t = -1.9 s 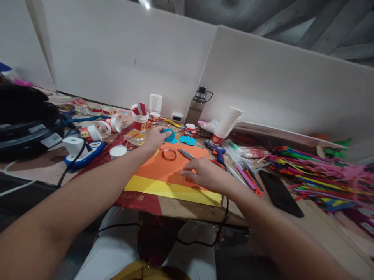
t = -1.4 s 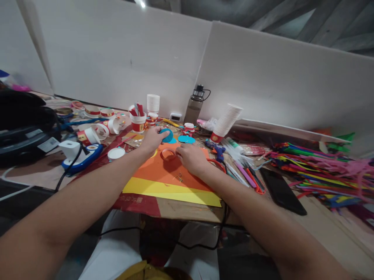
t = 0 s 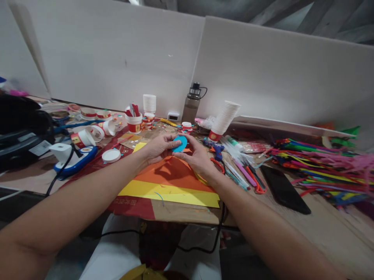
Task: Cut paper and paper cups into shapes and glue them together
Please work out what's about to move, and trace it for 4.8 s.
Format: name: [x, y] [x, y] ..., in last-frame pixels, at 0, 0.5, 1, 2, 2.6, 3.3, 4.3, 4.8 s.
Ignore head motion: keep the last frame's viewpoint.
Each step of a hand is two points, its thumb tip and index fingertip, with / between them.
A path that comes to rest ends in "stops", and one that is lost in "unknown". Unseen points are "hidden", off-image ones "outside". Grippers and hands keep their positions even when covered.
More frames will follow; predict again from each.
blue paper circle: [180, 144] [181, 151] [183, 144] [184, 144] [182, 142] [184, 144] [192, 138] [178, 138]
red paper cup ring: [164, 154] [165, 152] [170, 145] [180, 144] [182, 141] [184, 144] [180, 140] [178, 138]
left hand: [183, 141]/[180, 143] [163, 162]/[167, 153] [171, 155]/[174, 142] [185, 147]/[186, 142] [183, 143]/[185, 137] [181, 134]/[187, 137] [189, 156]/[195, 144] [175, 125]/[179, 133]
right hand: [174, 152]/[177, 134] [175, 155]/[178, 145] [177, 154]/[181, 141] [181, 153]/[182, 134] [186, 143]/[184, 137] [186, 145]/[186, 144] [204, 130]/[189, 140] [186, 144]/[186, 141]

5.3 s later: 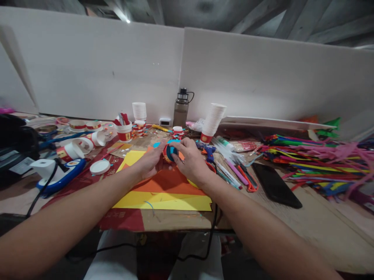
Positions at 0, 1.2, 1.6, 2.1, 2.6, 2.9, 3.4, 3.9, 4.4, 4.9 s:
blue paper circle: [172, 152] [176, 149] [171, 160] [174, 154] [173, 156] [169, 162] [170, 156] [160, 163] [107, 195] [133, 187]
red paper cup ring: [168, 152] [160, 147] [157, 147] [159, 158] [159, 178] stops
white paper cup bottom: [100, 167] [100, 167] [100, 167] [100, 167] [100, 167] [100, 167] [100, 167] [100, 167] [101, 165] [133, 140]
left hand: [166, 138]/[175, 148] [158, 136]/[165, 142] [161, 145]/[163, 145] [165, 154]/[164, 157] [167, 150]/[170, 152] [139, 121]/[141, 126] [177, 152]/[173, 155] [166, 163]/[170, 168] [109, 192]/[128, 202] [136, 185]/[164, 186]
right hand: [175, 153]/[167, 145] [180, 148]/[177, 146] [173, 158]/[174, 161] [177, 152]/[176, 156] [176, 156]/[173, 153] [173, 159]/[168, 159] [176, 152]/[179, 151] [163, 146]/[163, 145] [100, 174]/[95, 156] [134, 138]/[130, 135]

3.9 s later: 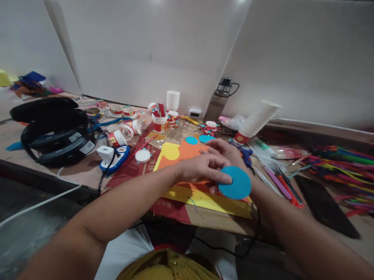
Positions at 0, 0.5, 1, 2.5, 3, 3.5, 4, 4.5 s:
blue paper circle: [235, 183] [204, 217] [207, 202] [201, 164] stops
white paper cup bottom: [143, 156] [143, 155] [172, 135] [219, 147] [209, 145] [197, 136] [198, 130] [199, 127]
scissors with yellow and red handles: [226, 170] [226, 170] [226, 170] [226, 170] [226, 170] [224, 167] [225, 167] [243, 146]
left hand: [238, 182]/[227, 179] [201, 212]/[202, 214] [205, 197]/[223, 198] [203, 147]/[200, 152] [217, 147]/[212, 145] [199, 132]/[197, 126] [203, 132]/[197, 119] [202, 129]/[200, 120]
right hand: [207, 148]/[206, 146] [144, 164]/[139, 147] [174, 134]/[170, 130] [221, 144]/[223, 146] [226, 140]/[220, 145] [232, 170]/[229, 167] [233, 175]/[228, 168] [236, 159]/[231, 136]

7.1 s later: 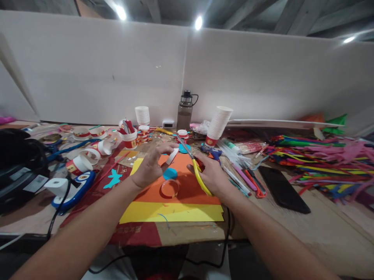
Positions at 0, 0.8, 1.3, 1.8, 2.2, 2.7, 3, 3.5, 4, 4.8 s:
red paper cup ring: [170, 189] [170, 189] [170, 189] [170, 189] [170, 189] [170, 189] [171, 189] [168, 166] [164, 153] [161, 150]
white paper cup bottom: [172, 156] [173, 152] [164, 146] [160, 146] [172, 160] [185, 158] [185, 161] [188, 157] [180, 162] [171, 188]
scissors with yellow and red handles: [194, 160] [193, 159] [198, 157] [195, 165] [194, 177] [194, 177] [194, 177] [194, 177] [194, 177] [193, 165]
left hand: [173, 162]/[173, 154] [177, 165]/[170, 143] [170, 149]/[166, 140] [168, 146]/[162, 143] [178, 159]/[170, 161] [173, 162]/[171, 165] [174, 185]/[176, 183] [165, 162]/[165, 160] [164, 152]/[161, 154] [164, 150]/[162, 144]
right hand: [188, 165]/[188, 161] [186, 168]/[189, 154] [191, 161]/[194, 157] [197, 172]/[197, 164] [178, 173]/[176, 152] [181, 167]/[183, 155] [182, 171]/[183, 156] [186, 164]/[187, 150] [180, 170]/[173, 161] [197, 172]/[198, 163]

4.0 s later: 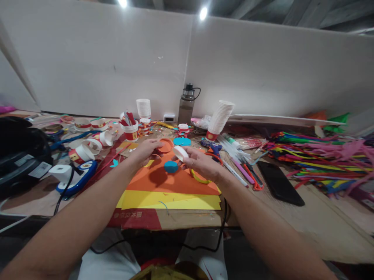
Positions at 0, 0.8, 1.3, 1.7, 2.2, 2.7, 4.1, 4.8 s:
red paper cup ring: [165, 145] [163, 141] [166, 139] [160, 136] [162, 138] stops
white paper cup bottom: [181, 153] [171, 178] stops
scissors with yellow and red handles: [193, 167] [193, 159] [199, 142] [187, 154] [186, 158] stops
left hand: [165, 144]/[163, 146] [165, 142]/[163, 136] [165, 134]/[171, 131] [154, 123]/[167, 128] [161, 129]/[171, 126] [162, 131]/[172, 128] stops
right hand: [180, 161]/[173, 153] [197, 165]/[198, 157] [196, 152]/[198, 141] [188, 165]/[183, 160] [182, 163]/[180, 164] [183, 163]/[180, 165] [181, 164]/[182, 169] [181, 165]/[181, 166]

